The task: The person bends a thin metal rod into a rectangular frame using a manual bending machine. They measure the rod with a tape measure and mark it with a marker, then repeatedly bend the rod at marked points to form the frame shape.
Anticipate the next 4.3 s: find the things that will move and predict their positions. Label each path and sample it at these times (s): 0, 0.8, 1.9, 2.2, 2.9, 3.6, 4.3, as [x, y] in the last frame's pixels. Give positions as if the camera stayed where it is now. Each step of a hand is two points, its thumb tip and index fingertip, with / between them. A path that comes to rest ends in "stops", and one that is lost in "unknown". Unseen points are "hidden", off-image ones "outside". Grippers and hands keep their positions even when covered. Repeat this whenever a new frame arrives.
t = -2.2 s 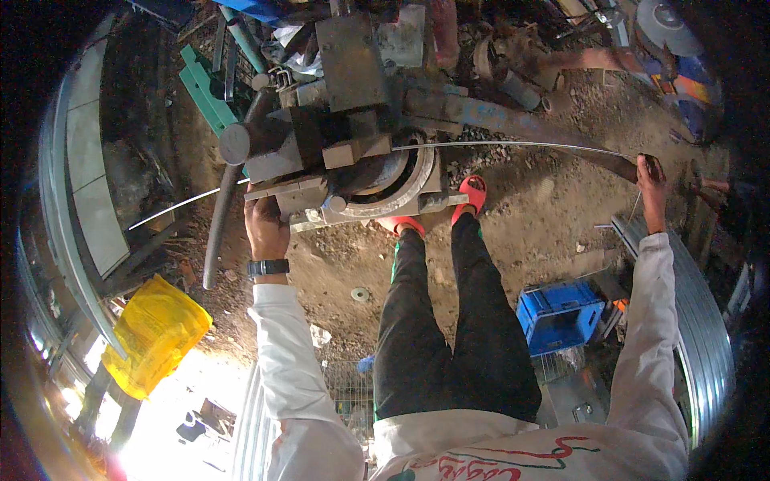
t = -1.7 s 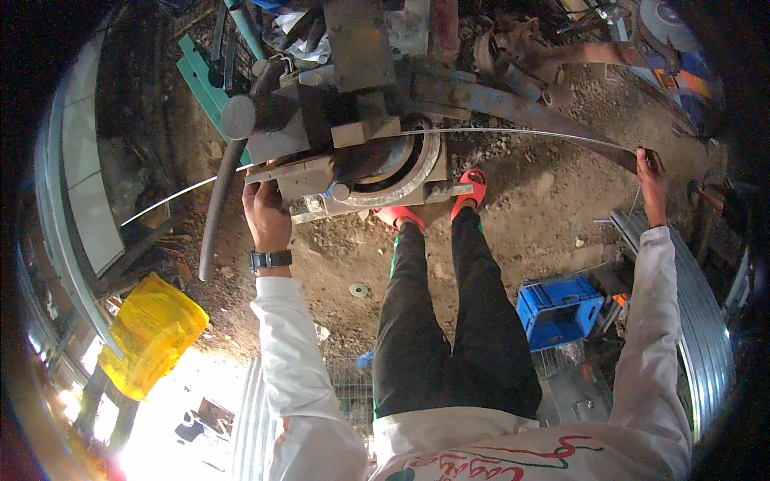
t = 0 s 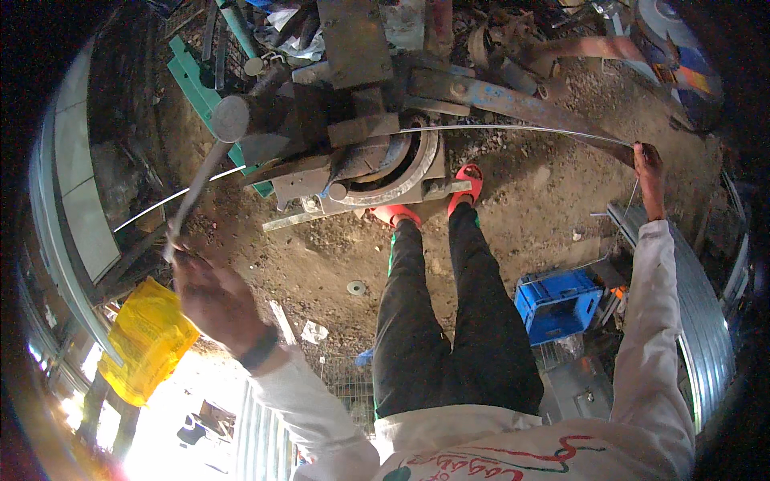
round steel clamp handle: [202, 178] [181, 116] [188, 103] [180, 119] hidden hidden hidden
left hand: [188, 254]/[183, 232] [138, 140]/[150, 119] [148, 110]/[141, 106] [137, 90]/[128, 89] outside outside outside

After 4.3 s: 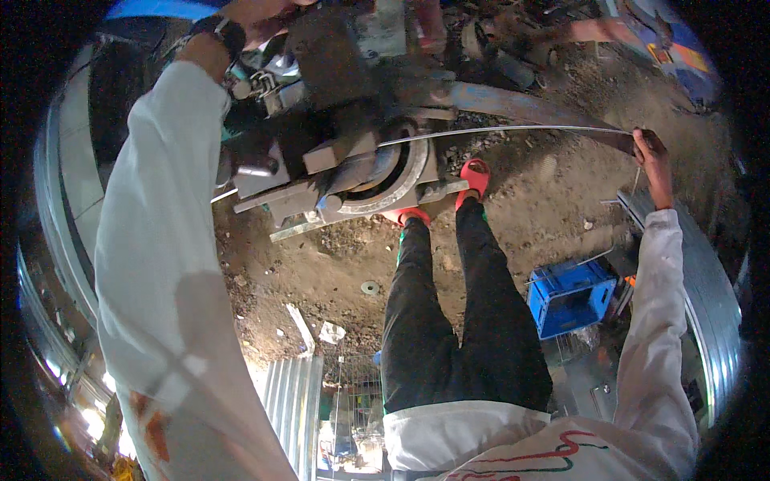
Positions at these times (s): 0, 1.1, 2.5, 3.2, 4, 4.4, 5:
thin silver metal rod: [499, 127] [498, 128] [496, 127] [496, 128] [491, 138] [487, 164] [424, 225]
long flat steel bending lever: [520, 106] [520, 109] [518, 108] [527, 113] [492, 126] [506, 168] [440, 236]
left hand: outside outside/[294, 9] outside/[296, 11] [266, 10]/[276, 24] [286, 1]/[257, 12] [194, 291]/[192, 247] [354, 373]/[353, 367]
right hand: [635, 128]/[634, 140] [631, 128]/[629, 139] [644, 133]/[638, 139] [645, 136]/[632, 134] [619, 154]/[605, 155] [594, 244]/[581, 238] [458, 341]/[456, 336]

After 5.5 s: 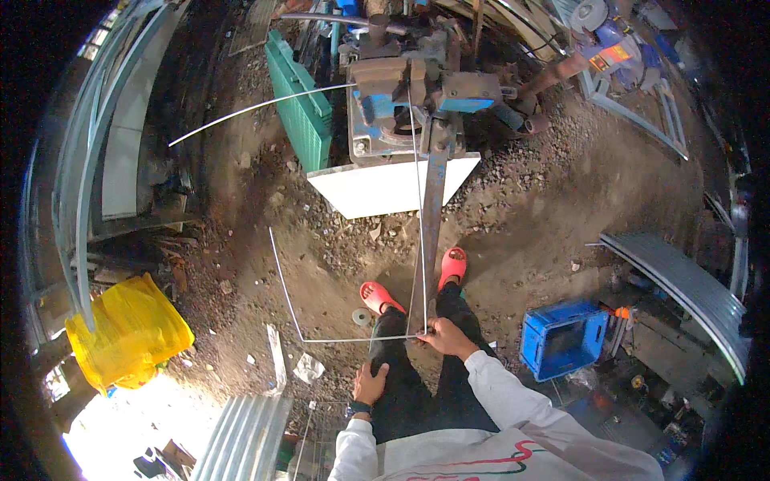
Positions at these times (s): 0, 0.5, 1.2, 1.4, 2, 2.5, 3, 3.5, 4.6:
long flat steel bending lever: [431, 216] [437, 212] [431, 221] [438, 218] [438, 229] [440, 221] [419, 226] [446, 223] [446, 223]
left hand: [388, 365]/[370, 357] [392, 367]/[374, 361] [374, 366]/[362, 362] [365, 364]/[357, 361] [368, 336]/[380, 328] [366, 336]/[383, 329] [341, 334]/[356, 330] [372, 326]/[385, 323] [403, 315]/[417, 309]
right hand: [419, 336]/[420, 333] [431, 335]/[432, 332] [418, 335]/[416, 331] [435, 333]/[434, 326] [436, 334]/[434, 320] [435, 329]/[434, 325] [403, 334]/[400, 328] [475, 329]/[473, 316] [468, 75]/[469, 69]

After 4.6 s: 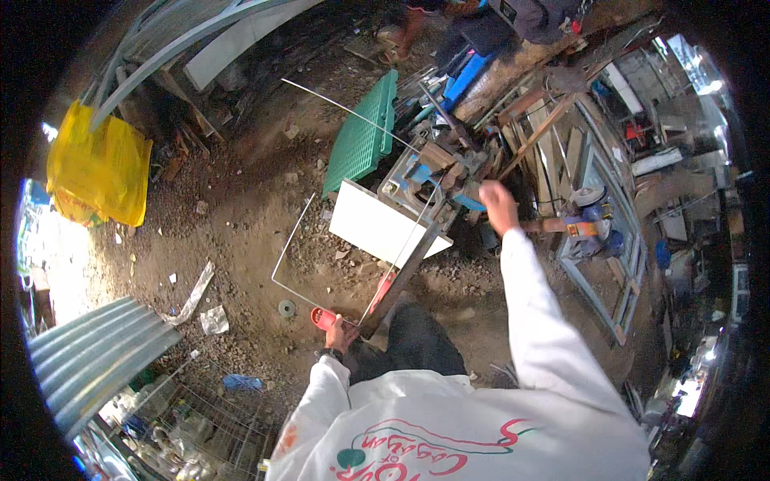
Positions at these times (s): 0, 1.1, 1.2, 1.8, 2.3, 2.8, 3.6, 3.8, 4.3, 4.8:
thin silver metal rod: [401, 250] [398, 248] [394, 250] [399, 249] [399, 249] [393, 252] [384, 247] [382, 246] [397, 246] [403, 241]
long flat steel bending lever: [407, 271] [425, 270] [433, 268] [464, 263] [401, 266] [399, 266] [382, 256] [378, 255] [437, 272] [482, 256]
left hand: [337, 313]/[348, 316] [328, 322]/[337, 323] [327, 317]/[337, 317] [330, 320]/[338, 319] [323, 320]/[327, 315] [330, 311]/[336, 312] [308, 300]/[313, 302] [306, 296]/[312, 298] [332, 317]/[336, 313] [339, 317]/[345, 318]
right hand: [481, 190]/[484, 188] [400, 322]/[407, 303] [415, 321]/[429, 301] [454, 330]/[462, 328] [363, 326]/[363, 327] [355, 331]/[355, 327] [325, 325]/[325, 319] [325, 321]/[324, 315] [421, 346]/[420, 339] [483, 325]/[496, 321]

